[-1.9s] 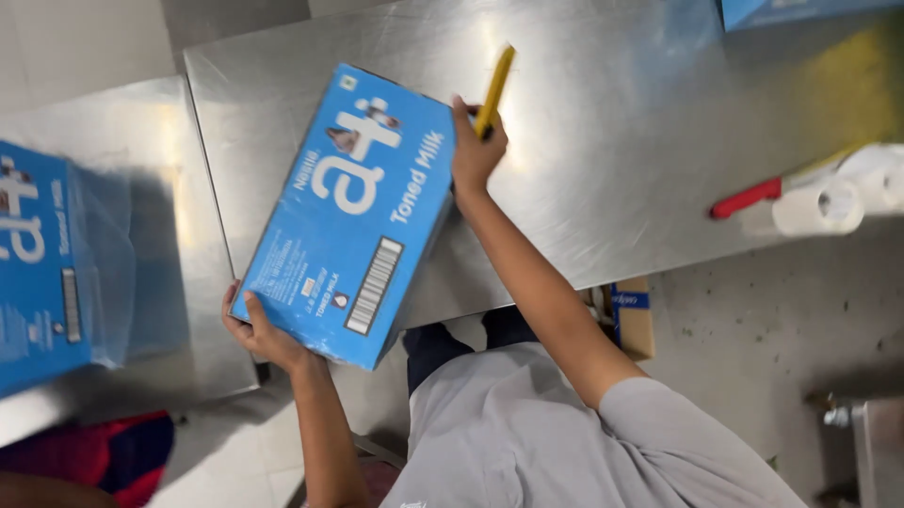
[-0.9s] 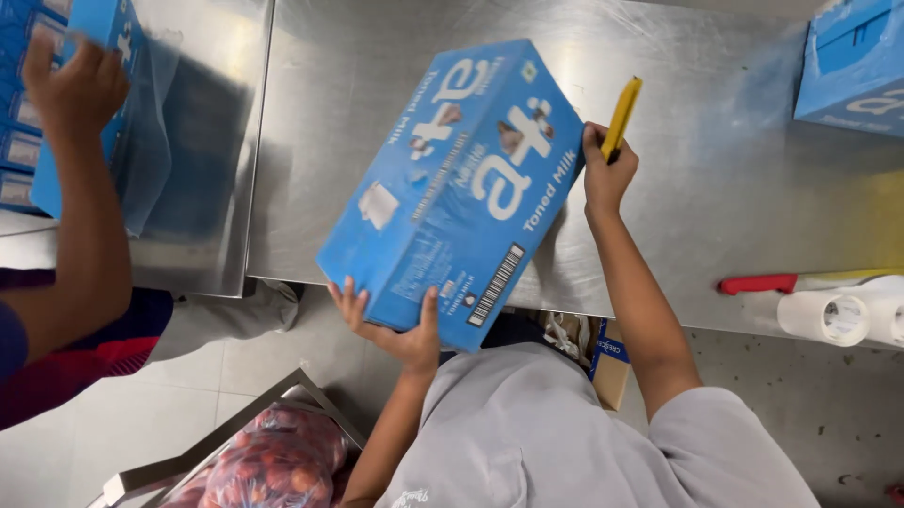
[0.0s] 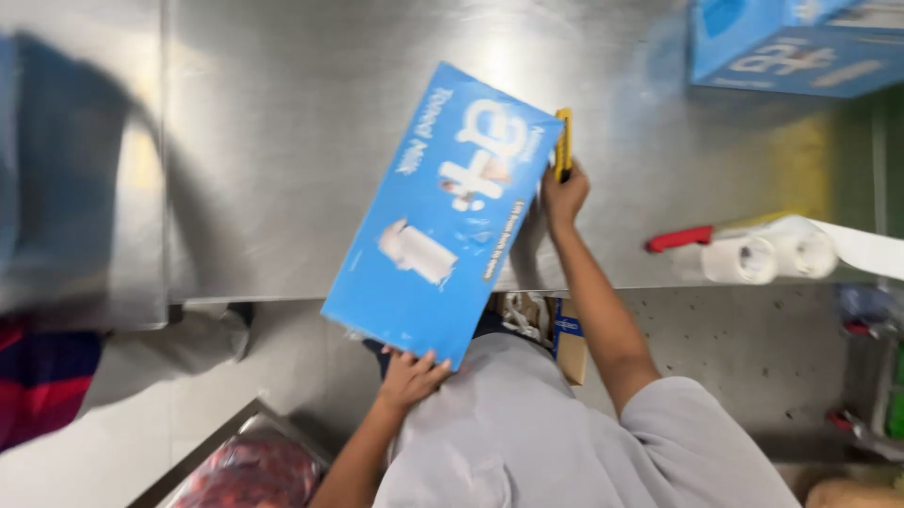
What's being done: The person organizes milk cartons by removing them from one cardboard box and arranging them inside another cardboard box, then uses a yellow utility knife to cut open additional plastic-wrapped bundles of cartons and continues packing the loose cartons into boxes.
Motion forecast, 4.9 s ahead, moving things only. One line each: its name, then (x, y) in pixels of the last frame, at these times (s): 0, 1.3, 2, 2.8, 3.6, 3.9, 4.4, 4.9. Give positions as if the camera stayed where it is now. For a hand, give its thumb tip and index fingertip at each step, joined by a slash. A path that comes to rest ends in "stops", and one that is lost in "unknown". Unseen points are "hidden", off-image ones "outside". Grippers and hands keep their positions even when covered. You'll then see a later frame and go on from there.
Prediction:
blue Nestle a+ milk box: (445, 214) (512, 189) (345, 165) (192, 118) (193, 115) (206, 111) (231, 112) (228, 112)
yellow utility knife: (564, 144) (595, 290) (461, 217) (382, 141) outside (385, 52) (339, 3) outside
left hand: (451, 363)/(430, 357) (497, 37)/(503, 58) (203, 11)/outside (134, 190)/(85, 190) (108, 213)/(72, 209) (142, 201)/(101, 206) (122, 195)/(122, 186) (115, 197)/(131, 175)
right hand: (545, 157)/(558, 162) (580, 277)/(580, 270) (444, 218)/(441, 213) (364, 149)/(368, 161) outside (386, 43)/(385, 63) (346, 15)/(335, 12) outside

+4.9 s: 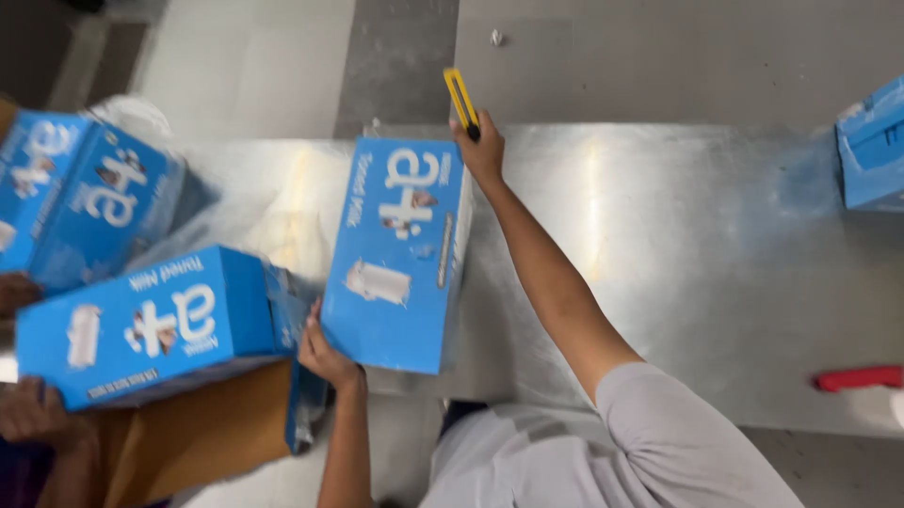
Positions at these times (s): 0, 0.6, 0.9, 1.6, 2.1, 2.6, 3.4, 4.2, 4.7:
blue Nestle a+ milk box: (395, 254) (413, 256) (418, 249) (447, 257) (449, 254) (448, 252) (452, 256) (446, 244) (440, 248)
yellow utility knife: (462, 104) (507, 118) (532, 151) (540, 204) (538, 197) (535, 203) (528, 260) (512, 374) (517, 412)
left hand: (306, 321)/(319, 302) (323, 315)/(331, 298) (335, 320)/(327, 305) (427, 310)/(406, 281) (426, 310)/(409, 283) (427, 309)/(411, 282) (424, 311)/(408, 287) (401, 309)/(390, 284) (345, 329)/(338, 306)
right hand: (449, 122)/(466, 123) (491, 133)/(510, 130) (531, 169)/(526, 155) (552, 201)/(536, 218) (549, 195)/(535, 213) (547, 201)/(535, 225) (539, 262)/(526, 279) (524, 378)/(511, 386) (535, 416)/(524, 422)

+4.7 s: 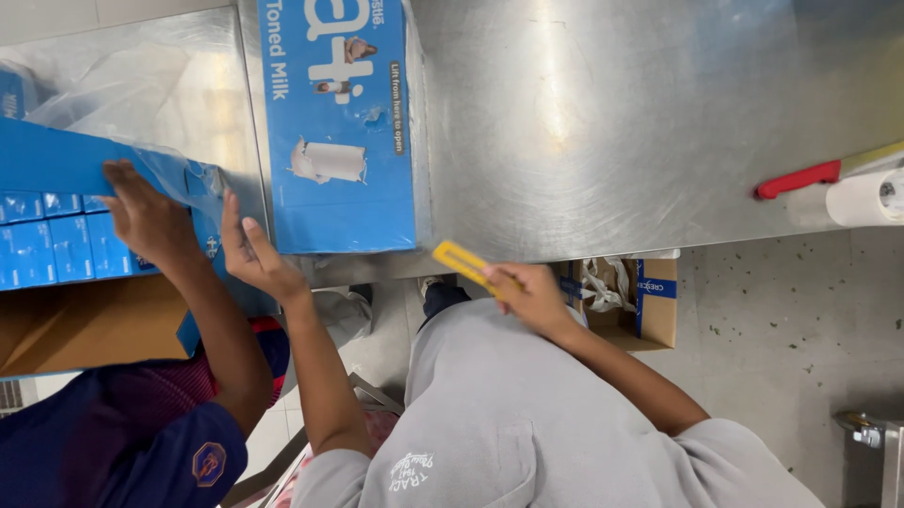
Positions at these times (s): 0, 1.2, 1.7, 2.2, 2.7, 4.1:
blue Nestle a+ milk box: (343, 99) (336, 86) (284, 88) (322, 94) (324, 94) (284, 123)
yellow utility knife: (470, 270) (458, 138) (433, 143) (441, 166) (466, 168) (422, 207)
left hand: (251, 221)/(237, 196) (290, 230)/(286, 202) (373, 204)/(306, 177) (402, 215)/(399, 178) (418, 221)/(428, 203) (369, 212)/(348, 205)
right hand: (488, 269)/(481, 278) (476, 150)/(451, 157) (451, 152)/(433, 165) (462, 174)/(449, 185) (475, 172)/(463, 180) (434, 222)/(433, 205)

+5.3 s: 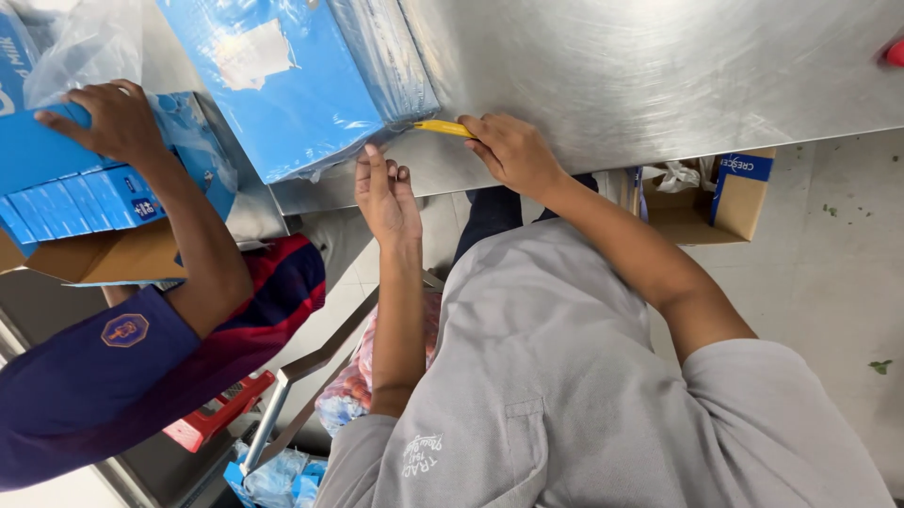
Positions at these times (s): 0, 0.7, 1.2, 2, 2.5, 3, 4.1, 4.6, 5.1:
blue Nestle a+ milk box: (290, 49) (293, 26) (285, 32) (279, 12) (302, 19) outside (281, 70) (283, 61) (287, 57)
yellow utility knife: (449, 128) (468, 124) (493, 106) (527, 86) outside outside (546, 104) (491, 25) outside
left hand: (368, 151)/(373, 152) (374, 156)/(377, 161) (370, 146)/(375, 144) (344, 173)/(373, 174) (415, 133)/(369, 114) (365, 173)/(327, 156) (419, 142)/(405, 139) (427, 175)/(436, 142) (430, 169)/(435, 142)
right hand: (466, 143)/(461, 119) (485, 142)/(481, 121) (505, 125)/(507, 106) (536, 88)/(525, 103) outside outside (551, 111)/(539, 121) (512, 23)/(491, 30) outside

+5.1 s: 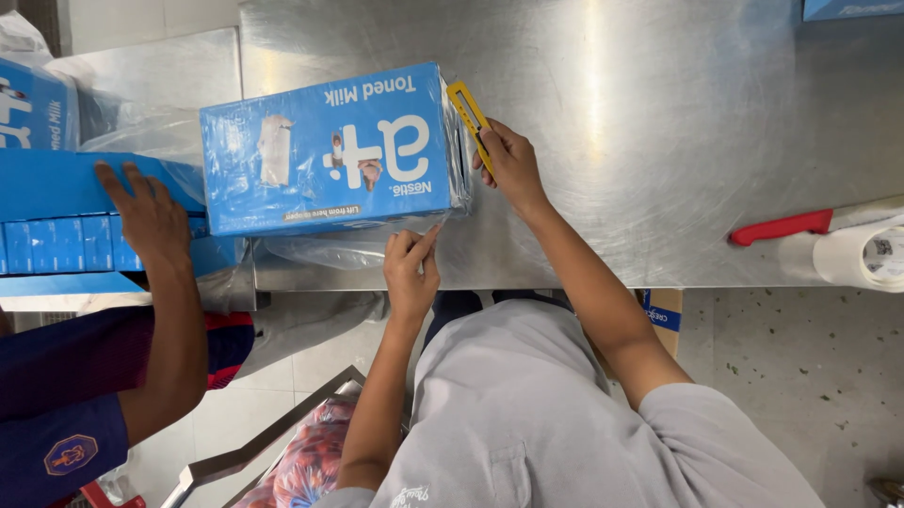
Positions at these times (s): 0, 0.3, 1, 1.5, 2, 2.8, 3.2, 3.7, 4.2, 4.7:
blue Nestle a+ milk box: (333, 151) (334, 157) (331, 156) (330, 156) (327, 159) (327, 148) (328, 142) (343, 148) (353, 154) (367, 157)
yellow utility knife: (472, 124) (486, 197) (498, 238) (500, 230) (487, 234) (534, 228) (568, 196) (791, 102) stops
left hand: (430, 247)/(438, 226) (438, 243)/(438, 229) (433, 244)/(437, 231) (433, 244)/(436, 232) (431, 245)/(434, 232) (448, 288)/(456, 282) (450, 285)/(456, 280) (452, 284)/(456, 272) (399, 216)/(370, 183) (414, 227)/(392, 200)
right hand: (485, 130)/(470, 121) (498, 199)/(484, 186) (507, 247)/(497, 229) (512, 239)/(508, 218) (504, 242)/(500, 219) (542, 234)/(537, 225) (574, 208)/(562, 197) (787, 115)/(766, 117) (520, 192)/(525, 176) (504, 204)/(509, 188)

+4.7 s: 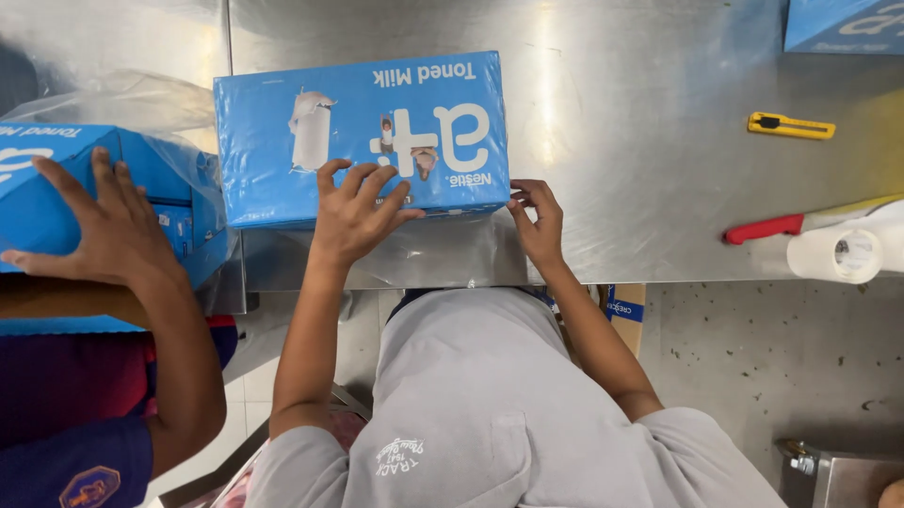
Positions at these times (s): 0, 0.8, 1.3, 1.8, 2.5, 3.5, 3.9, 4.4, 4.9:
blue Nestle a+ milk box: (363, 140) (362, 140) (340, 149) (337, 159) (370, 116) (342, 42) (341, 64) (320, 92) (347, 74)
yellow utility knife: (791, 127) (791, 127) (790, 130) (740, 130) (512, 146) outside (368, 182) (330, 198) (418, 178)
left hand: (423, 216)/(403, 186) (406, 167)/(386, 166) (384, 181)/(368, 168) (366, 235)/(351, 217) (159, 127)/(202, 101) (281, 198)/(252, 185) (293, 207)/(296, 201) (245, 198)/(264, 195) (295, 175)/(313, 176)
right hand: (508, 199)/(513, 183) (569, 192)/(584, 176) (753, 118)/(804, 111) (732, 146)/(745, 140) (515, 159)/(522, 145) outside (421, 185)/(411, 170) (415, 191)/(382, 196) (449, 212)/(441, 196)

